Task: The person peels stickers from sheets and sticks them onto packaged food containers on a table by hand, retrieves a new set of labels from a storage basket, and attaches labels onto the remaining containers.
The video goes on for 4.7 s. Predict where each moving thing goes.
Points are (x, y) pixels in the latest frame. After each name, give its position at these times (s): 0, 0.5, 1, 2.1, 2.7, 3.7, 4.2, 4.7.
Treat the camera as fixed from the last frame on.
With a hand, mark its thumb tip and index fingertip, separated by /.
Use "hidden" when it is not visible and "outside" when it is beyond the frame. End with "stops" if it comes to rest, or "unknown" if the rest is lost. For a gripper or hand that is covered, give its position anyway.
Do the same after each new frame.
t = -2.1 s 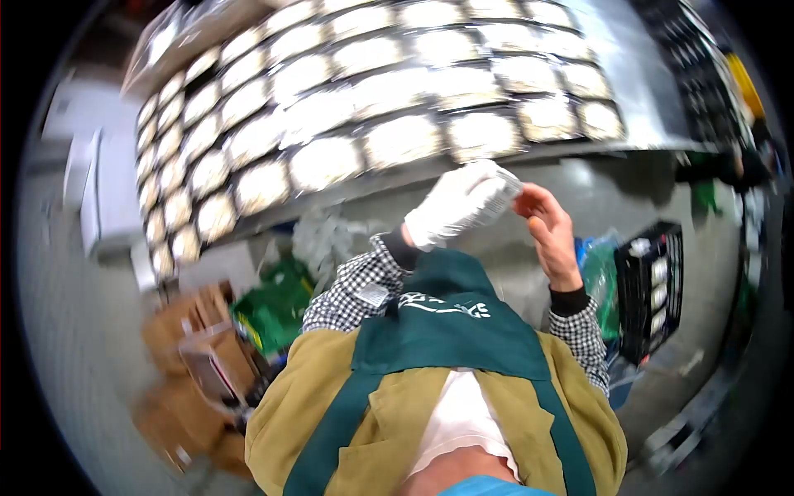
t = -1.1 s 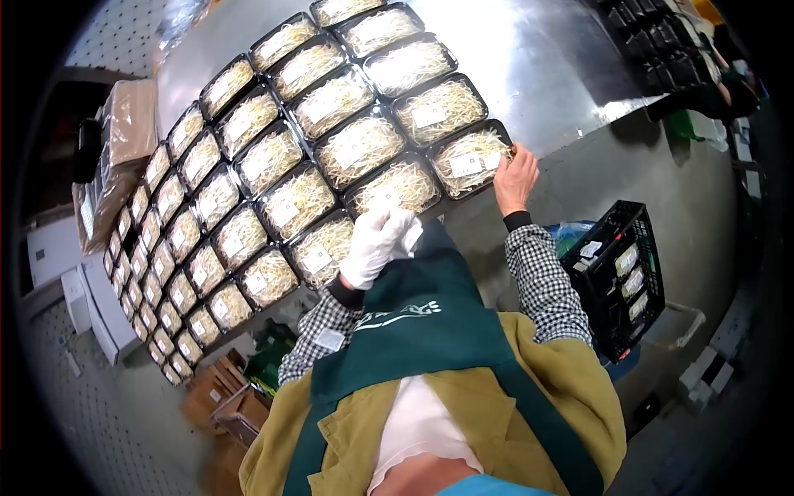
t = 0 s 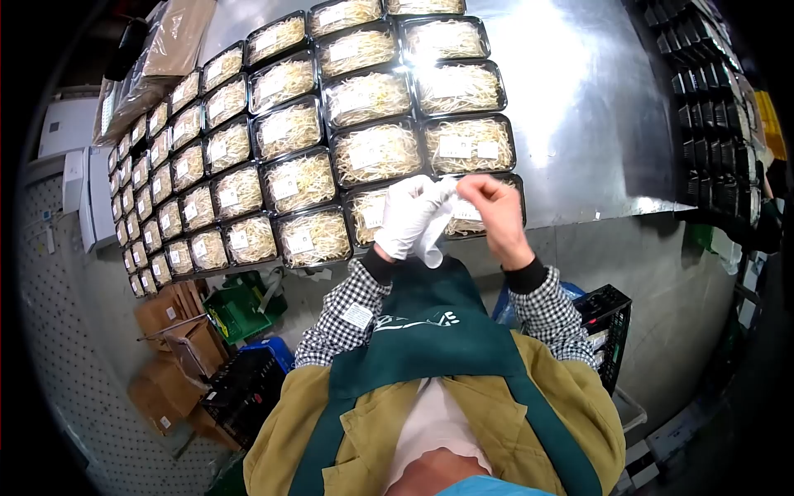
white sticker backing strip: (433, 231) (375, 231) (317, 311) (385, 267) (389, 187) (358, 189) (304, 341) (352, 299)
small white sticker: (452, 186) (474, 90) hidden hidden (469, 86) stops
small white sticker: hidden hidden hidden hidden hidden (369, 155) (405, 216) (404, 216)
left hand: (445, 188)/(442, 201) (339, 182)/(352, 178) (236, 286)/(237, 269) (387, 250)/(385, 237) (376, 147)/(380, 144) (351, 141)/(358, 156) (279, 339)/(278, 319) (350, 296)/(353, 293)
right hand: (462, 189)/(458, 186) (475, 103)/(479, 83) (408, 327)/(402, 319) (401, 253)/(395, 245) (464, 50)/(467, 57) (369, 157)/(367, 158) (398, 220)/(413, 213) (364, 286)/(364, 280)

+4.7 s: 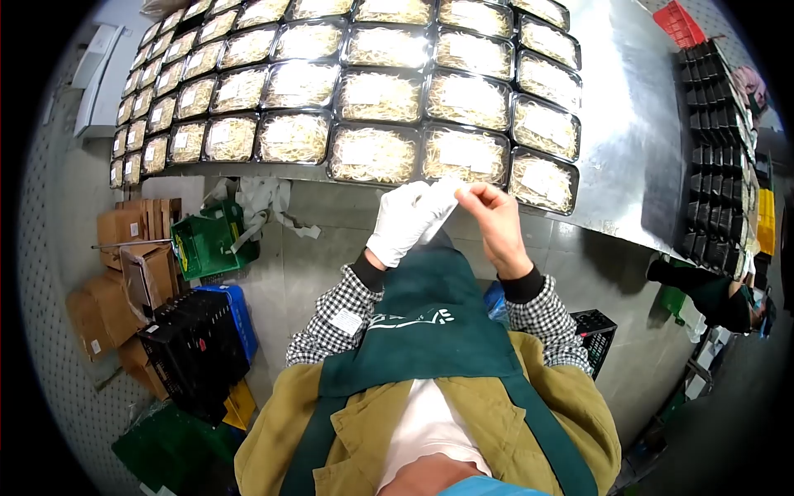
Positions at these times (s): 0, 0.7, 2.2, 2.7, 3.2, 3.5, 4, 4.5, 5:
white sticker backing strip: (439, 208) (447, 154) (440, 82) (416, 106) (354, 174) (252, 219) (295, 205) (341, 132) (313, 116)
small white sticker: hidden hidden hidden hidden (421, 108) (388, 161) stops
left hand: (444, 202)/(442, 203) (451, 134)/(453, 136) (440, 56)/(447, 64) (409, 79)/(417, 83) (370, 150)/(374, 149) (223, 206)/(227, 195) (304, 176)/(316, 173) (345, 119)/(343, 121) (327, 87)/(335, 86)
right hand: (461, 197)/(459, 193) (466, 139)/(463, 141) (458, 47)/(456, 55) outside (432, 105)/(430, 111) (388, 158)/(399, 146) (395, 110)/(401, 118) (349, 120)/(349, 126) (415, 41)/(423, 33)

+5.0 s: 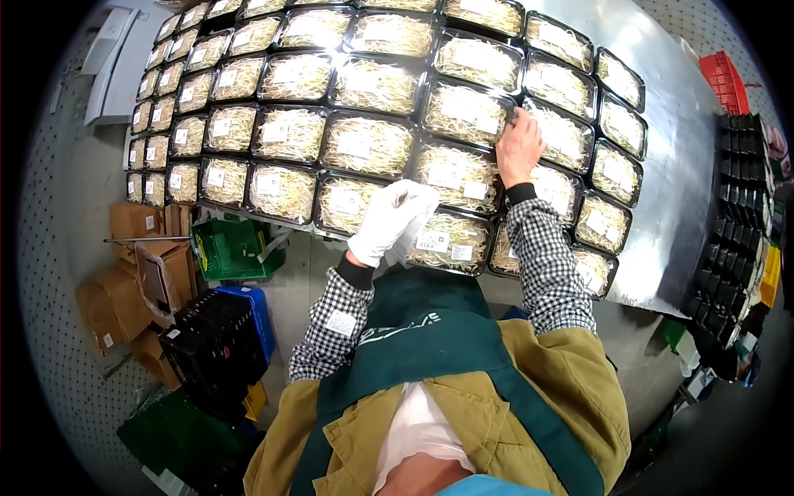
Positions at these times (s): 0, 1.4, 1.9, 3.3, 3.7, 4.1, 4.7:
white sticker backing strip: (409, 233) (403, 181) (400, 185) (318, 213) (283, 212) (321, 170) (310, 153)
left hand: (427, 200)/(433, 196) (404, 146)/(409, 140) (407, 167)/(409, 170) (316, 196)/(321, 200) (293, 171)/(304, 165) (327, 141)/(333, 142) (319, 105)/(320, 116)
right hand: (505, 122)/(516, 113) (501, 15)/(515, 16) (430, 153)/(427, 155) (340, 189)/(344, 191) (387, 91)/(398, 86) (336, 142)/(339, 146) (371, 74)/(374, 82)

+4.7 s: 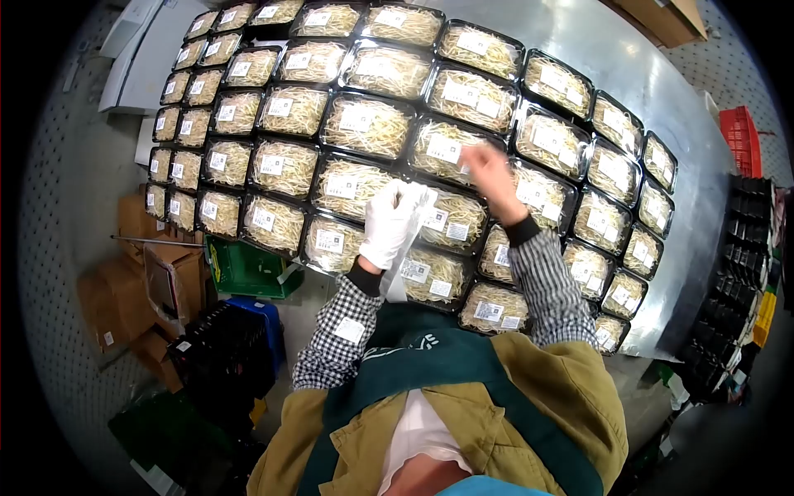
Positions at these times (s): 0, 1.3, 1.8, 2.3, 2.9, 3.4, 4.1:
white sticker backing strip: (407, 242) (268, 338) (277, 317) (266, 285) (267, 254) (277, 239) (290, 211)
left hand: (419, 190)/(417, 201) (249, 303)/(252, 287) (275, 305)/(275, 307) (267, 267)/(275, 265) (277, 222)/(288, 216) (293, 191)/(306, 187) (311, 155)/(317, 158)
right hand: (463, 154)/(461, 159) (368, 270)/(375, 267) (288, 318)/(288, 316) (376, 200)/(385, 196) (379, 129)/(391, 122) (374, 103)/(376, 110) (357, 90)/(358, 100)

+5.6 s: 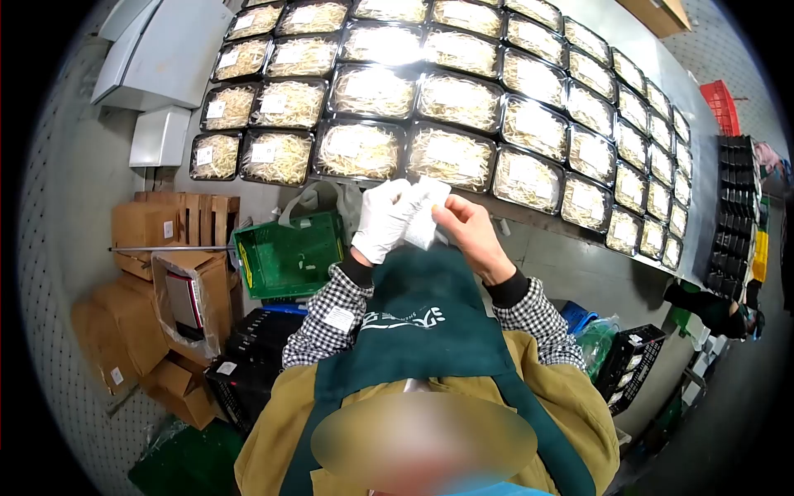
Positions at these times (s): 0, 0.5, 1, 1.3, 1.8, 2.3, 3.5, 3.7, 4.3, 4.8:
white sticker backing strip: (423, 218) (418, 171) (450, 143) (476, 159) (431, 118) (423, 90) (394, 79) (386, 91) (282, 217) (314, 193)
left hand: (419, 194)/(416, 198) (401, 150)/(407, 146) (437, 122)/(440, 120) (452, 128)/(453, 128) (419, 87)/(426, 86) (440, 70)/(439, 65) (393, 66)/(392, 67) (389, 72)/(386, 73) (289, 194)/(294, 182) (314, 169)/(314, 168)
right hand: (434, 211)/(429, 209) (482, 104)/(488, 114) (458, 134)/(455, 125) (489, 75)/(488, 77) (482, 60)/(484, 59) (487, 12)/(495, 16) (436, 12)/(438, 21) (406, 72)/(405, 78) (373, 151)/(387, 137) (325, 169)/(326, 168)

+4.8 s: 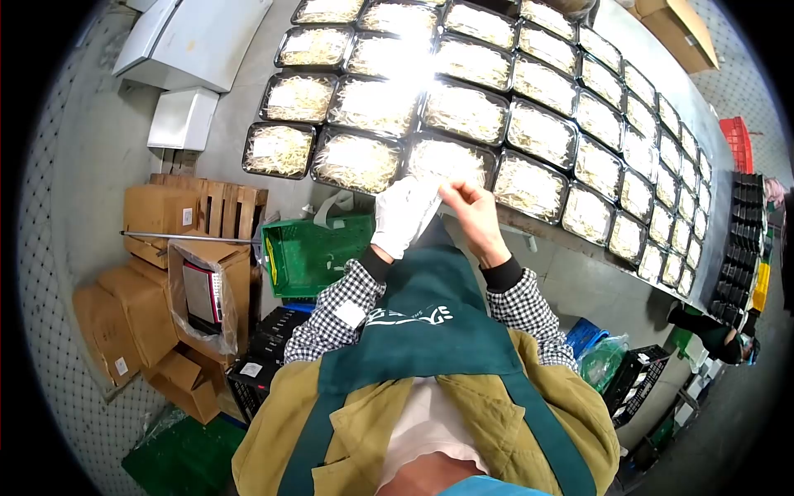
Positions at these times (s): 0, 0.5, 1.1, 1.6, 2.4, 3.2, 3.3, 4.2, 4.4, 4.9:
white sticker backing strip: (427, 213) (430, 184) (445, 151) (450, 122) (451, 102) (349, 224) (331, 254) hidden hidden hidden
left hand: (430, 189)/(427, 188) (435, 152)/(440, 146) (452, 126)/(455, 120) (455, 90)/(457, 93) (458, 60)/(457, 62) (317, 234)/(324, 228) (312, 267)/(313, 257) (389, 290)/(399, 293) (392, 279)/(398, 280) (385, 258)/(378, 254)
right hand: (443, 191)/(439, 189) (496, 117)/(503, 111) (495, 61)/(503, 67) (469, 91)/(464, 95) (468, 59)/(461, 66) outside (477, 18)/(479, 15) (392, 149)/(404, 145) (403, 144)/(415, 138) (397, 119)/(409, 106)

